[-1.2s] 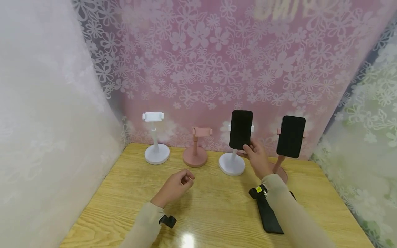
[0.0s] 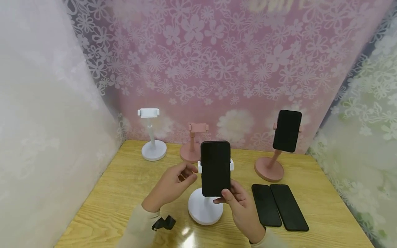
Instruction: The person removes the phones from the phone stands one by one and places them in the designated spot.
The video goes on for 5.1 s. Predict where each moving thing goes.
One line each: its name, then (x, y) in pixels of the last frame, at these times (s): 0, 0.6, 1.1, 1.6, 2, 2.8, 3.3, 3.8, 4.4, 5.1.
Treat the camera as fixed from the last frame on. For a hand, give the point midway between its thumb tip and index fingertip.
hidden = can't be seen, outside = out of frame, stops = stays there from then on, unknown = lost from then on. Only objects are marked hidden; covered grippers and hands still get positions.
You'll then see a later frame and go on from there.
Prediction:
black smartphone: (216, 169) (208, 173) (208, 174) (210, 173) (210, 173) (209, 173) (211, 174) (210, 173) (210, 179) (210, 179)
left hand: (201, 174) (201, 165) (207, 168) (203, 171) (206, 168) (206, 171) (206, 171) (206, 166) (203, 174) (201, 174)
right hand: (225, 183) (225, 179) (217, 165) (219, 162) (218, 159) (219, 162) (220, 161) (222, 157) (199, 148) (196, 154)

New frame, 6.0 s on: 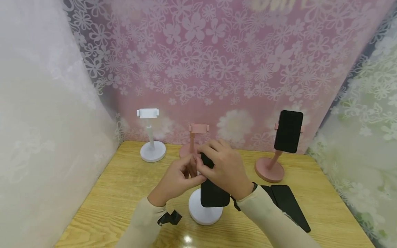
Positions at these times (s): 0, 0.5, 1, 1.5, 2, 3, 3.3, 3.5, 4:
right hand: (201, 154) (201, 154) (204, 155) (205, 158) (207, 158) (207, 155) (208, 156) (208, 158) (211, 161)

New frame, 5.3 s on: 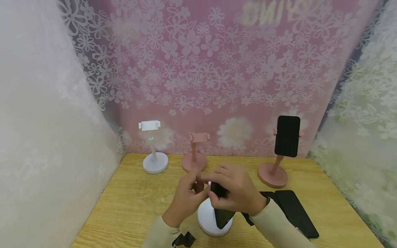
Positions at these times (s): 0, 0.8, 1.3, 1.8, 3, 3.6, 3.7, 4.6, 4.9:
black smartphone: (223, 205) (282, 219) (334, 225) (330, 224) (317, 213) (315, 213) (317, 210) stops
white phone stand: (213, 213) (217, 205) (217, 205) (218, 203) (221, 196) stops
left hand: (213, 185) (215, 186) (215, 185) (215, 183) (216, 179) stops
right hand: (210, 183) (274, 194) (321, 198) (316, 199) (300, 195) (298, 191) (295, 184) (244, 211) (248, 211)

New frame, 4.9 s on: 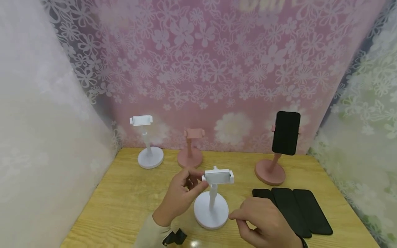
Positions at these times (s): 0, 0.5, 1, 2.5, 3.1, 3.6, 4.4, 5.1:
white phone stand: (213, 200) (213, 199) (219, 195) (235, 153) stops
left hand: (210, 179) (213, 214) (219, 216) (235, 174) (210, 190) (197, 194) (188, 185) (194, 192)
right hand: (238, 217) (240, 219) (240, 221) (244, 232) (231, 226) (227, 227) (255, 173) (301, 126)

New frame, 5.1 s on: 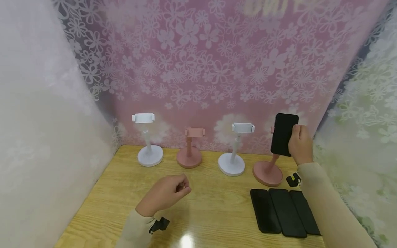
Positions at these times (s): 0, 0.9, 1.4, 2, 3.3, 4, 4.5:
black smartphone: (284, 135) (284, 136) (275, 133) (277, 147) (206, 182) (207, 180) (208, 179)
pink phone stand: (270, 167) (269, 166) (261, 164) (278, 183) (203, 213) (205, 211) (207, 210)
left hand: (194, 190) (196, 193) (197, 198) (201, 199) (190, 170) (201, 175) (201, 177)
right hand: (300, 127) (297, 132) (290, 127) (291, 138) (224, 172) (223, 169) (223, 166)

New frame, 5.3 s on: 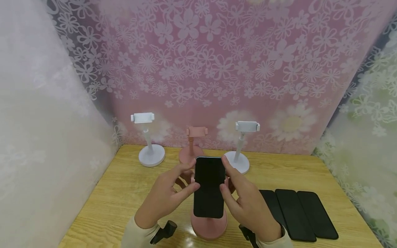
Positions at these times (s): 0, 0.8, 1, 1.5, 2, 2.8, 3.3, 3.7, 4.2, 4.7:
pink phone stand: (209, 220) (211, 226) (210, 226) stops
right hand: (227, 172) (227, 170) (228, 171) (228, 171) (227, 172) (225, 165) stops

